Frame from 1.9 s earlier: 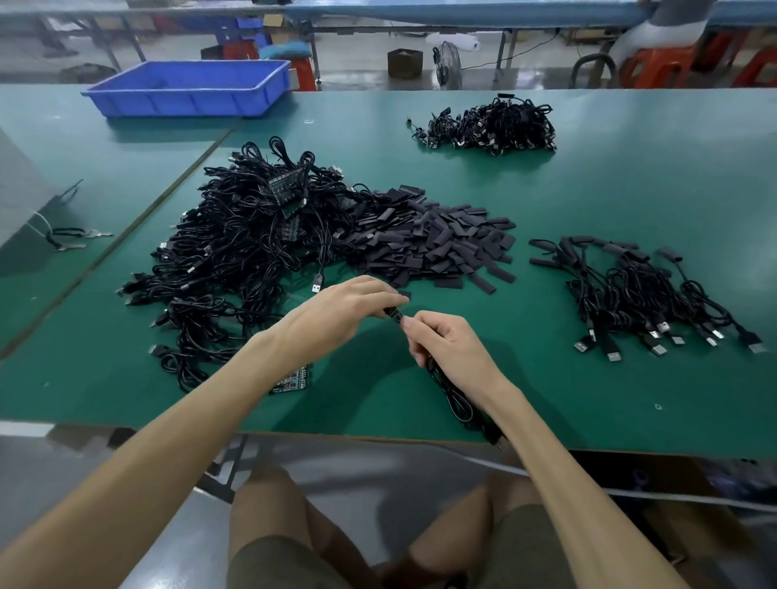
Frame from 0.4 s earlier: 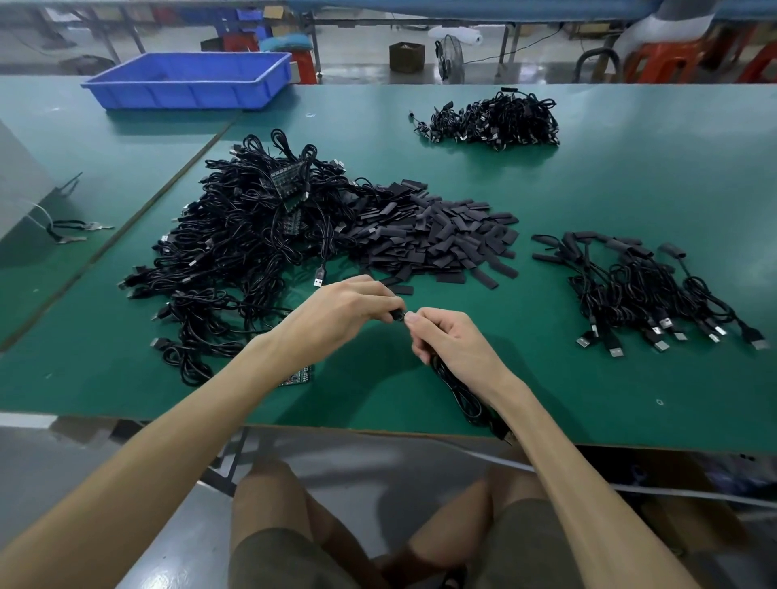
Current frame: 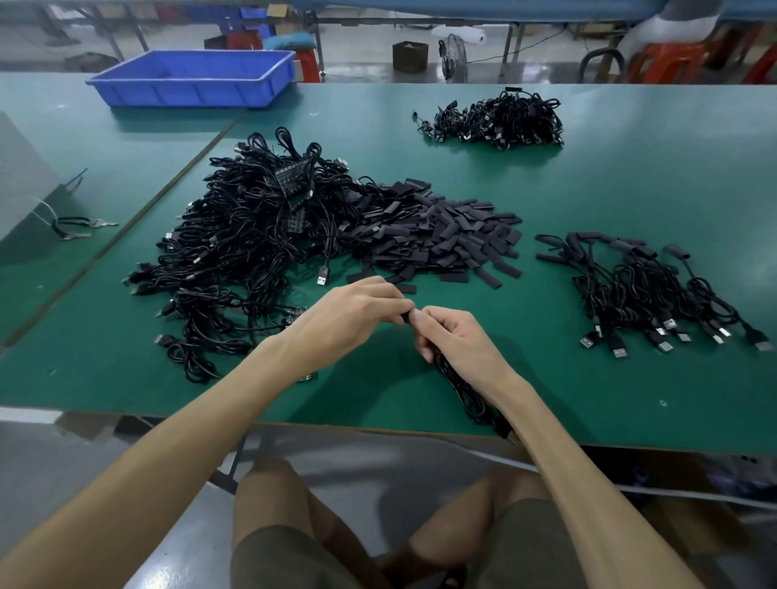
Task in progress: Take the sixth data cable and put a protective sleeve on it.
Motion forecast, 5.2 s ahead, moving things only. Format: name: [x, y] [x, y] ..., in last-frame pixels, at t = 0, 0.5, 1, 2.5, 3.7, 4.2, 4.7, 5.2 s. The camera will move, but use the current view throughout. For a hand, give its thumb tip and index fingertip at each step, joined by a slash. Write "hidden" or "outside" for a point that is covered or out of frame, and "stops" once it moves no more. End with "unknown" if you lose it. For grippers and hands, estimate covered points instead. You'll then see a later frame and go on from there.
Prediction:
flat black protective sleeve: [404, 317] [401, 316] [403, 316] [401, 314] [400, 321] [399, 325] [396, 323] [382, 315]
left hand: [379, 309]/[410, 307] [377, 311]/[401, 311] [370, 318]/[398, 313] [384, 313]/[403, 310] [373, 317]/[401, 315] [373, 324]/[404, 319] [385, 328]/[400, 319] [393, 326]/[402, 314]
right hand: [413, 310]/[422, 344] [415, 315]/[410, 340] [413, 316]/[415, 341] [413, 313]/[406, 334] [410, 321]/[406, 335] [406, 323]/[404, 338] stops

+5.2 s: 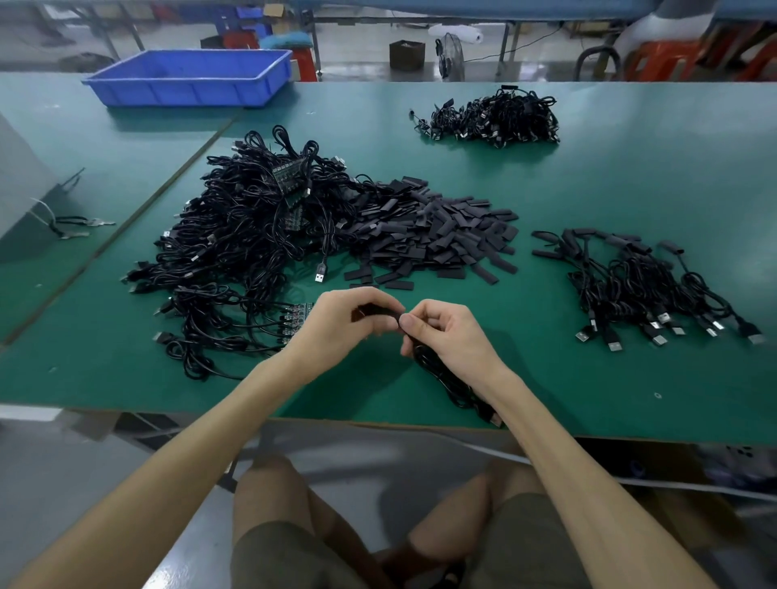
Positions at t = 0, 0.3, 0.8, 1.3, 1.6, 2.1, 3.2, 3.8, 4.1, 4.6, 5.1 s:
black coiled USB cable: [453, 385] [451, 383] [451, 383] [451, 384] [453, 384] [452, 384] [451, 384] [452, 385] [452, 384] [450, 384] [459, 360]
flat black protective sleeve: [379, 311] [387, 313] [387, 310] [392, 302] [390, 304] [390, 304] [390, 306] [392, 306] [391, 303] [392, 305] [429, 273]
left hand: [390, 322]/[398, 311] [378, 309]/[384, 304] [381, 303]/[379, 296] [381, 298]/[388, 283] [384, 299]/[386, 283] [383, 298]/[385, 285] [382, 297]/[386, 283] [384, 296]/[388, 280] [382, 297]/[385, 279] [385, 299]/[386, 288] [448, 331]/[437, 346]
right hand: [401, 320]/[404, 333] [401, 317]/[401, 332] [398, 318]/[400, 332] [406, 313]/[401, 332] [405, 314]/[401, 334] [403, 315]/[400, 336] [403, 314]/[400, 336] [405, 314]/[401, 336] [403, 314]/[401, 335] [404, 312]/[402, 333] [434, 293]/[427, 301]

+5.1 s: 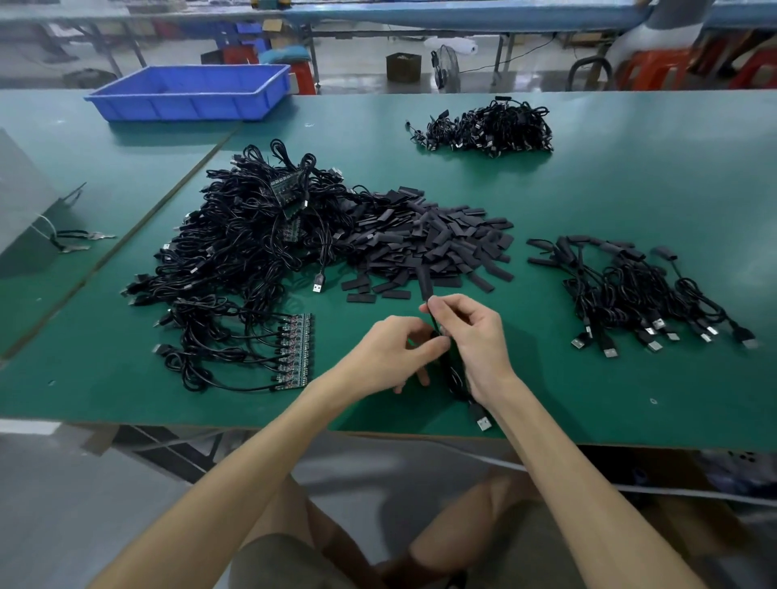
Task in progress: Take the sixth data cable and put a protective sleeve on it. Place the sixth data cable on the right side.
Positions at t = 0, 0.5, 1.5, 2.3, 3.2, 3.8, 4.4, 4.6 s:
black coiled USB cable: [455, 368] [535, 292] [553, 309] stops
flat black protective sleeve: [425, 282] [547, 204] [564, 250] stops
circuit board strip with attached cables: [237, 347] [237, 347] [237, 347] [332, 354] [355, 364] [353, 361] [330, 354] [330, 354]
black coiled USB cable: hidden hidden hidden hidden hidden [307, 315] [366, 322] [425, 332]
left hand: [444, 339]/[434, 354] [540, 261]/[524, 276] [353, 301]/[352, 291] [385, 315]/[378, 301] [402, 307]/[400, 309] [383, 276]/[384, 275] [442, 295]/[452, 279] [434, 343]/[429, 336]
right hand: [430, 302]/[424, 309] [426, 312]/[425, 328] [400, 318]/[395, 325] [392, 318]/[392, 321] [411, 322]/[425, 337] [407, 313]/[416, 336] [421, 304]/[411, 291] [455, 295]/[442, 293]

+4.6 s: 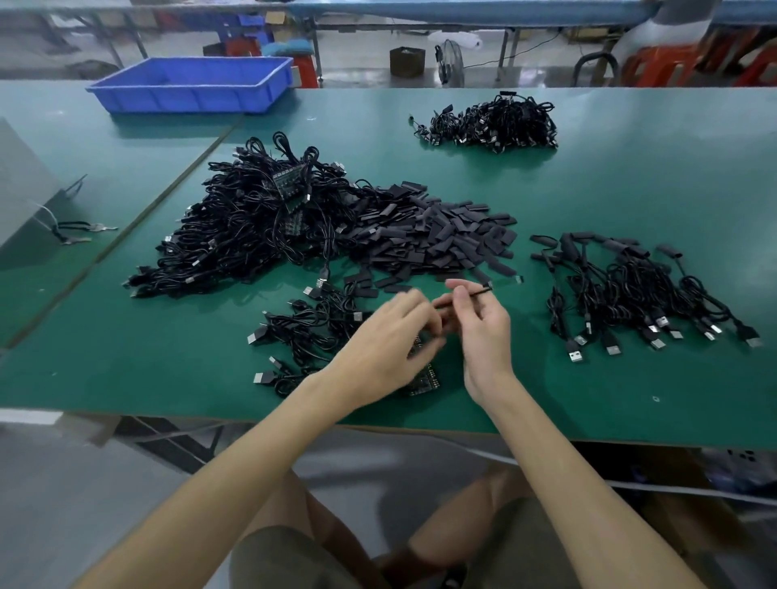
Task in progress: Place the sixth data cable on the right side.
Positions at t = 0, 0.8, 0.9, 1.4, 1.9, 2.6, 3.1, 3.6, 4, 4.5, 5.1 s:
circuit board strip with attached cables: [328, 346] [236, 344] stops
black coiled USB cable: [427, 328] [440, 352] [440, 354] [441, 368] [438, 368] [451, 376] [455, 385] [455, 388] [456, 390] stops
flat black protective sleeve: hidden hidden hidden hidden [399, 289] [399, 285] [401, 305] [386, 295] [388, 295] [385, 296] [386, 304]
left hand: [437, 339]/[432, 332] [347, 329]/[327, 347] [346, 315]/[329, 330] [369, 289]/[360, 289] [394, 282]/[400, 291] [394, 292]/[400, 292] [402, 313]/[414, 299] [372, 300]/[386, 291] [362, 300]/[382, 289] [356, 299]/[378, 290] [348, 306]/[383, 300]
right hand: [458, 291]/[446, 289] [472, 285]/[449, 289] [470, 286]/[445, 290] [450, 293]/[419, 297] [429, 294]/[416, 294] [428, 296]/[415, 309] [417, 302]/[417, 325] [414, 302]/[400, 319] [413, 310]/[404, 329] [412, 315]/[412, 334] [409, 324]/[418, 343]

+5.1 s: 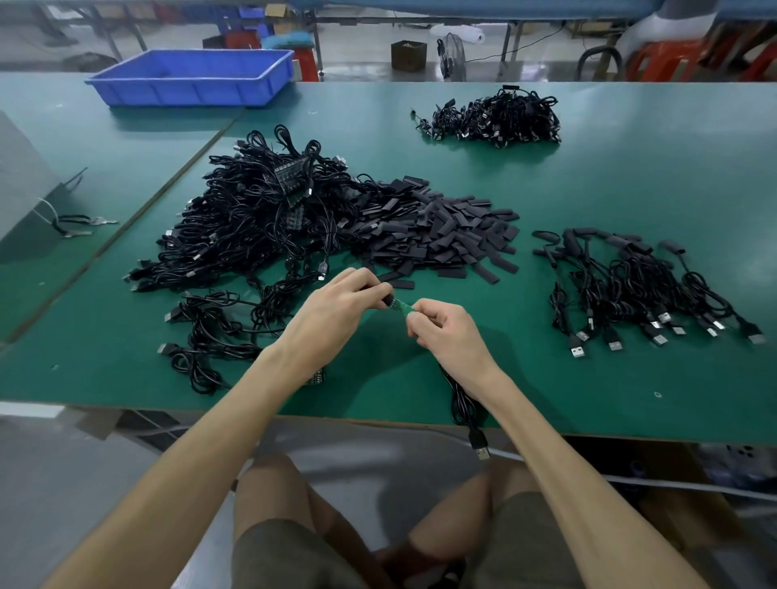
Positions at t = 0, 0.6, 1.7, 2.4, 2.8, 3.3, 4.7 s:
flat black protective sleeve: [387, 299] [389, 304] [391, 314] [391, 318] [391, 323] stops
left hand: [350, 301]/[384, 295] [363, 307]/[389, 297] [359, 312]/[392, 305] [360, 315]/[390, 311] [377, 326]/[390, 319] [378, 328]/[392, 323] [369, 328]/[393, 323]
right hand: [411, 319]/[420, 338] [409, 320]/[416, 340] [402, 315]/[395, 333] [400, 319]/[397, 332] [399, 320]/[404, 327] [395, 324]/[400, 330] [403, 326]/[407, 322]

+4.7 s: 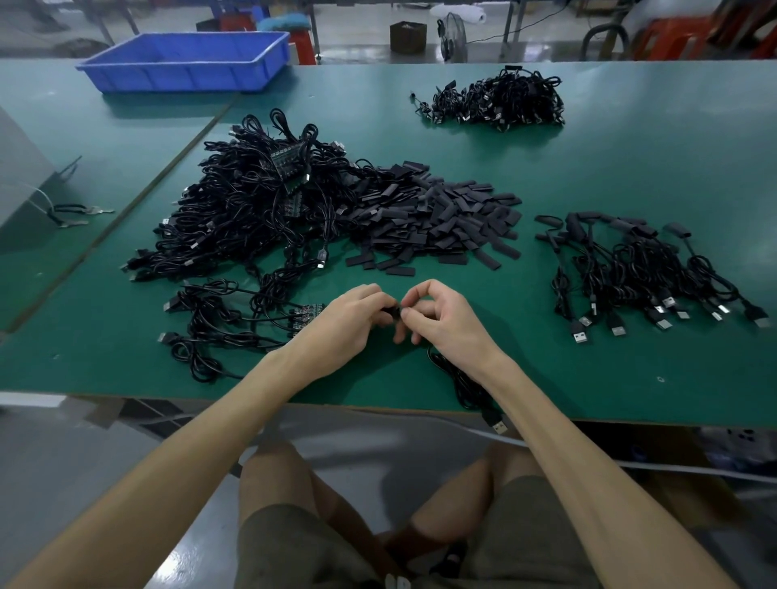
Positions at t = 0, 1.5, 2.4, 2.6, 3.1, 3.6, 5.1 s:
black coiled USB cable: [464, 383] [458, 379] [461, 380] [461, 380] [461, 382] [460, 383] [445, 299]
flat black protective sleeve: [392, 311] [381, 294] [381, 300] [380, 299] [382, 301] [381, 295] hidden
left hand: [370, 314]/[394, 310] [365, 288]/[380, 283] [368, 294]/[386, 291] [367, 294]/[385, 291] [368, 293]/[384, 293] [368, 282]/[386, 287] [451, 285]/[443, 296]
right hand: [404, 312]/[408, 308] [402, 302]/[404, 307] [400, 309]/[404, 312] [400, 308]/[404, 312] [400, 309]/[404, 313] [401, 306]/[403, 310] [468, 270]/[457, 268]

